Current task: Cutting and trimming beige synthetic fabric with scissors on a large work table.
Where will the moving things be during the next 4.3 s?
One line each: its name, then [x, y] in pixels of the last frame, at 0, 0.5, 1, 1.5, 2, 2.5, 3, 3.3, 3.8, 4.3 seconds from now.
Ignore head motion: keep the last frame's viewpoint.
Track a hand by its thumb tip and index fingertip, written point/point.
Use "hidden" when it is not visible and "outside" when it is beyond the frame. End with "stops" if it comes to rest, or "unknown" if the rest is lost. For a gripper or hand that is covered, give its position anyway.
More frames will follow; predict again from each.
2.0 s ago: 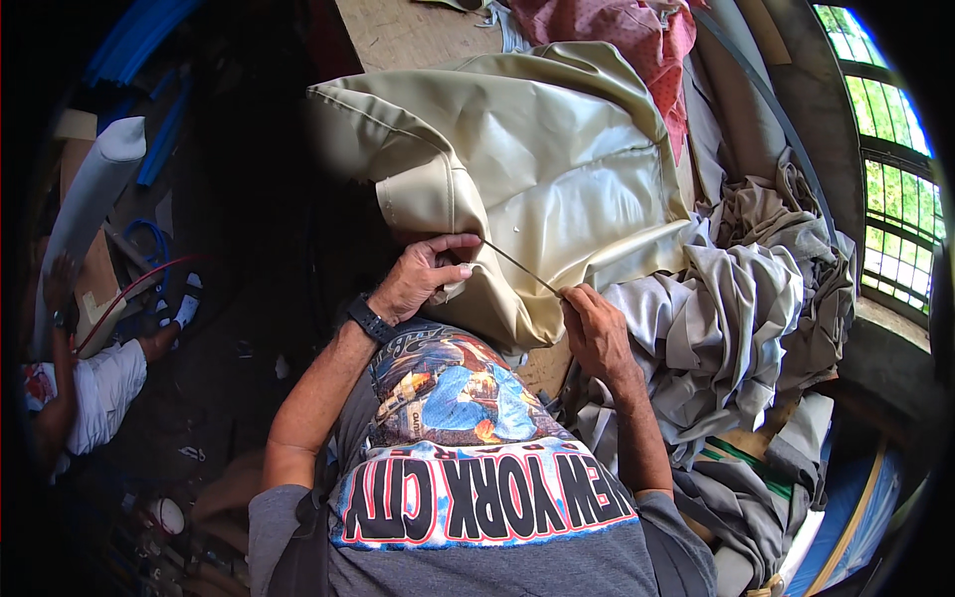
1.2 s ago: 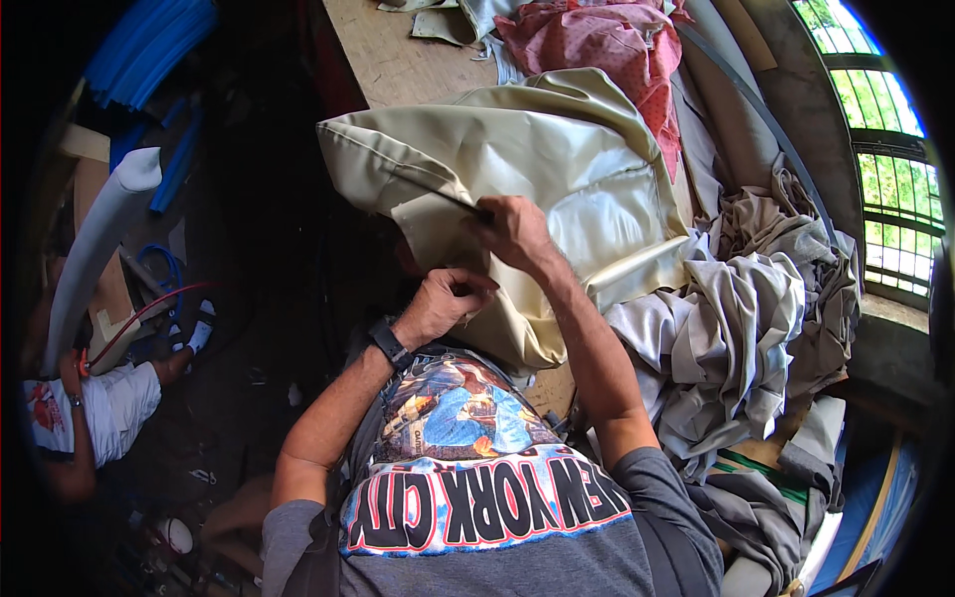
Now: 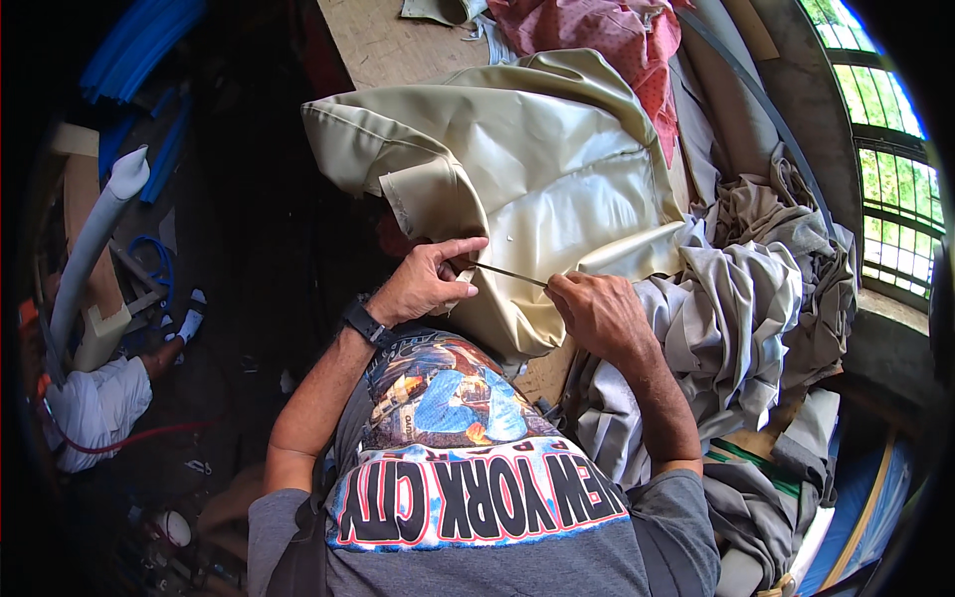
beige synthetic fabric cover: [504, 176] [502, 177] [504, 177] [504, 177] [520, 173] [532, 172] [523, 175] stops
long thin dark blade: [513, 275] [505, 274] [495, 274] [498, 282] [480, 172] [497, 158] [517, 242] [544, 267] [529, 278] [522, 290]
left hand: [473, 293]/[485, 244] [474, 303]/[487, 242] [470, 309]/[485, 244] [462, 312]/[482, 244] [468, 299]/[475, 234] [462, 286]/[449, 285] [468, 288]/[460, 282] [474, 285]/[463, 278] [475, 282]/[460, 273] [471, 289]/[478, 259]
right hand: [555, 296]/[562, 293] [551, 291]/[559, 292] [533, 292]/[541, 291] [542, 300]/[548, 300] [474, 227]/[484, 210] [499, 198]/[505, 186] [557, 275]/[559, 270] [584, 305]/[584, 298] [576, 309]/[577, 303] [571, 318]/[575, 313]

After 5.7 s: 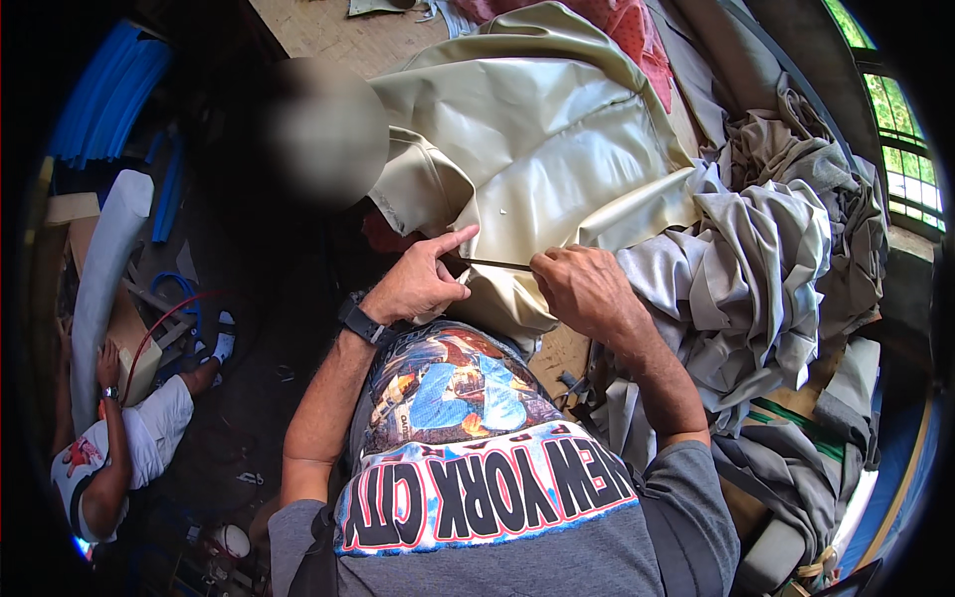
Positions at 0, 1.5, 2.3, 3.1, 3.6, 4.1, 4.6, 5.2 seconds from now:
long thin dark blade: [504, 266] [490, 271] [455, 156] [518, 277] [494, 274] [530, 289] [478, 174] [529, 257]
left hand: [465, 294]/[474, 231] [459, 304]/[473, 233] [478, 277]/[465, 262] [470, 292]/[463, 286] [473, 292]/[465, 285] [476, 297]/[470, 291] [481, 307]/[471, 302] [490, 296]/[483, 294]
right hand: [547, 280]/[555, 280] [530, 282]/[536, 282] [472, 209]/[479, 202] [569, 305]/[561, 288] [527, 291]/[525, 277] [579, 300]/[581, 296] [497, 213]/[505, 208] [578, 291]/[573, 275]

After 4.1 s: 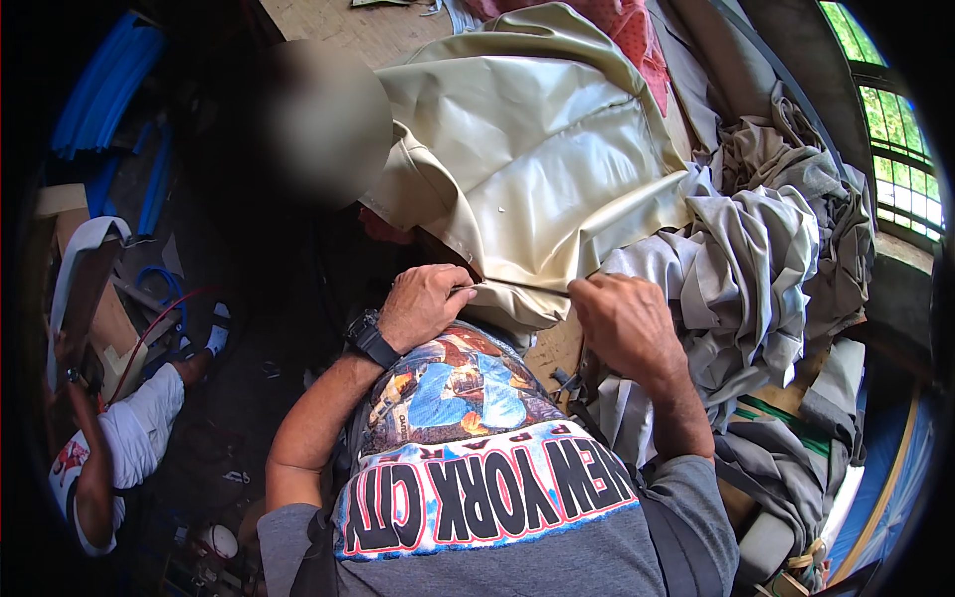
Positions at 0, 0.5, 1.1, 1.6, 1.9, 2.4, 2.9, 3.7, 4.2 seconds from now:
long thin dark blade: [528, 287] [475, 171] [527, 254] [503, 281] [502, 286] [483, 189] [518, 165] [544, 241] [483, 274]
right hand: [576, 298]/[578, 294] [493, 210]/[501, 205] [576, 289]/[571, 274] [544, 297]/[539, 289] [543, 297]/[543, 298] [487, 237]/[509, 225] [524, 199]/[542, 210] [557, 281]/[562, 273] [532, 305]/[512, 279]

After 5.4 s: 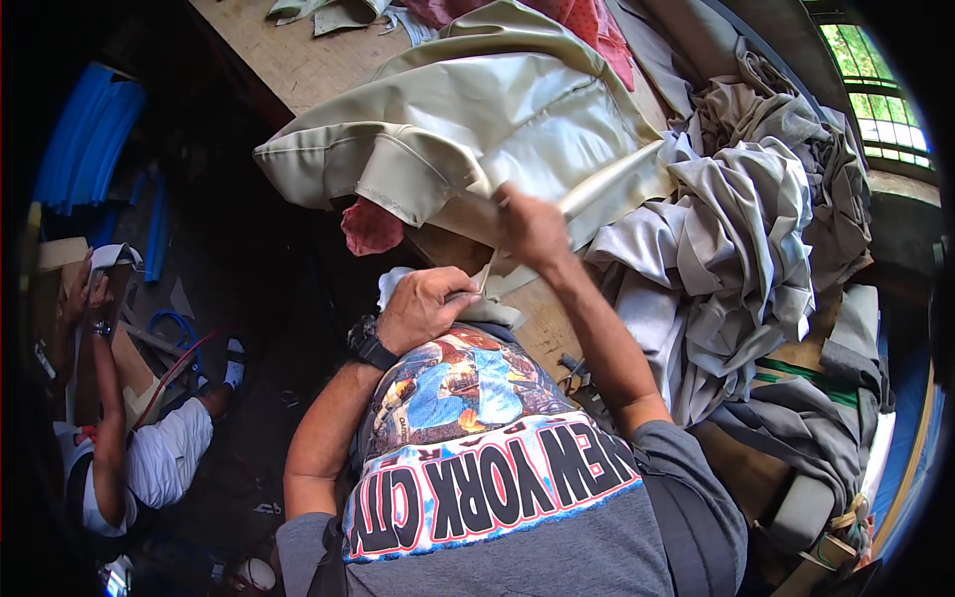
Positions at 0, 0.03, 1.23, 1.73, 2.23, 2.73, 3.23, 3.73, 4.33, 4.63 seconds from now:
beige synthetic fabric cover: [480, 134] [479, 135] [492, 136] [492, 134] [500, 135] stops
long thin dark blade: [480, 182] [491, 167] [497, 271] [523, 242] [583, 162] [497, 205] [481, 234] [470, 264] [489, 283] [465, 260]
left hand: [470, 296]/[466, 289] [471, 299]/[467, 293] [486, 282]/[474, 282] [484, 283]/[475, 280] [478, 282]/[464, 282] [477, 260]/[476, 276] [467, 278]/[472, 276] [466, 274]/[458, 282] [465, 278]/[459, 289] [465, 282]/[462, 295]
right hand: [496, 215]/[507, 203] [509, 203]/[514, 191] [527, 291]/[517, 272] [551, 272]/[563, 268] [577, 168]/[573, 182] [519, 237]/[521, 239] [496, 266]/[501, 267] [503, 300]/[507, 295] [526, 315]/[529, 310] [499, 294]/[503, 286]

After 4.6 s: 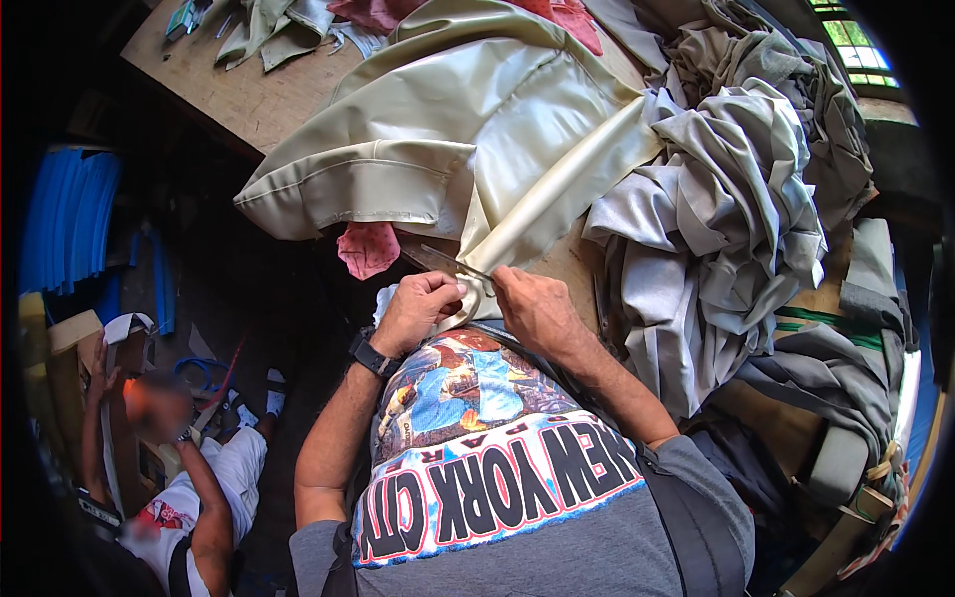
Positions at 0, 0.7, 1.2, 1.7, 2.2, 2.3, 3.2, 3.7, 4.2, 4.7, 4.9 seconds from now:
long thin dark blade: [460, 264] [452, 264] [484, 282] [453, 262] [483, 288] [495, 285] [483, 222] [442, 269] [478, 295] [437, 272] [436, 273]
left hand: [463, 286]/[463, 298] [465, 286]/[465, 298] [463, 287]/[462, 299] [459, 289]/[455, 296] [457, 303]/[452, 310] [450, 299]/[446, 306] [433, 263]/[431, 282] [442, 285]/[450, 293] [430, 283]/[441, 290] [427, 291]/[437, 294] [427, 291]/[436, 297]
right hand: [499, 291]/[502, 283] [494, 294]/[493, 283] [523, 307]/[526, 301] [492, 291]/[496, 284] [515, 320]/[519, 315] [520, 320]/[525, 317] [498, 260]/[498, 258] [478, 294]/[483, 291] [509, 320]/[508, 312] [471, 297]/[474, 293] [468, 297]/[474, 294]

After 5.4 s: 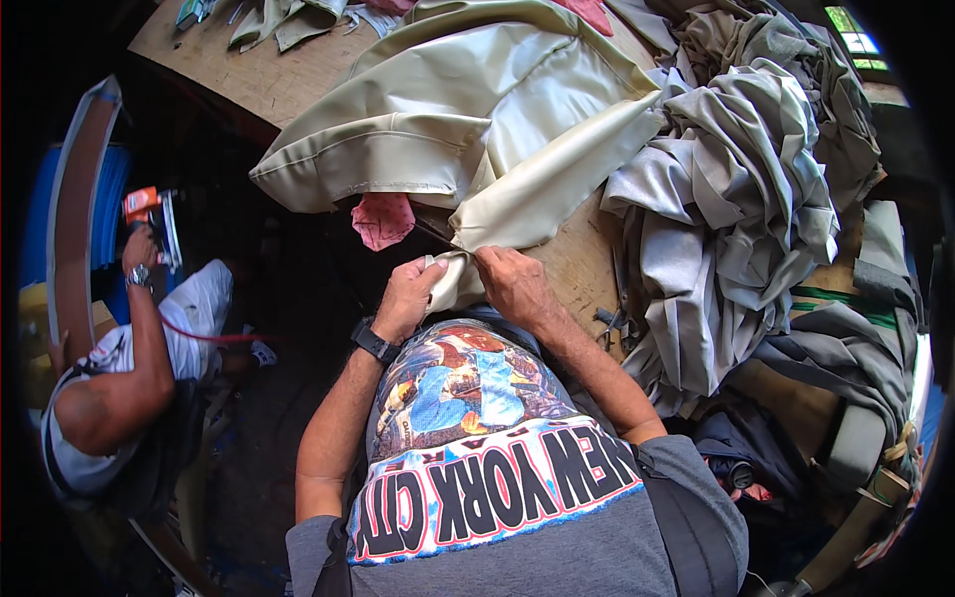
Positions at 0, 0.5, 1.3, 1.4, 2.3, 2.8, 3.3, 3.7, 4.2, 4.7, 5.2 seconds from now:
beige synthetic fabric cover: [480, 116] [478, 116] [475, 124] [475, 126] [464, 123] [468, 119] [483, 138] [485, 140] [482, 138] [476, 136] [470, 136]
long thin dark blade: [449, 242] [465, 251] [480, 277] [485, 279] [496, 280] [487, 243] [471, 289] [445, 290] [448, 294] [438, 283] [447, 306]
left hand: [444, 262]/[453, 272] [432, 278]/[440, 288] [427, 298]/[428, 310] [423, 299]/[425, 311] [390, 277]/[395, 286] [447, 312]/[444, 297] [430, 308]/[435, 310] [429, 313]/[433, 313] [427, 311]/[429, 312] [415, 319]/[416, 320] [391, 330]/[394, 328]
right hand: [482, 267]/[487, 266] [495, 275]/[499, 272] [508, 302]/[510, 297] [506, 301]/[511, 296] [515, 310]/[517, 303] [505, 284]/[504, 276] [504, 319]/[506, 312] [482, 325]/[486, 323] [474, 328]/[480, 329] [461, 319]/[468, 320] [466, 338]/[472, 340]

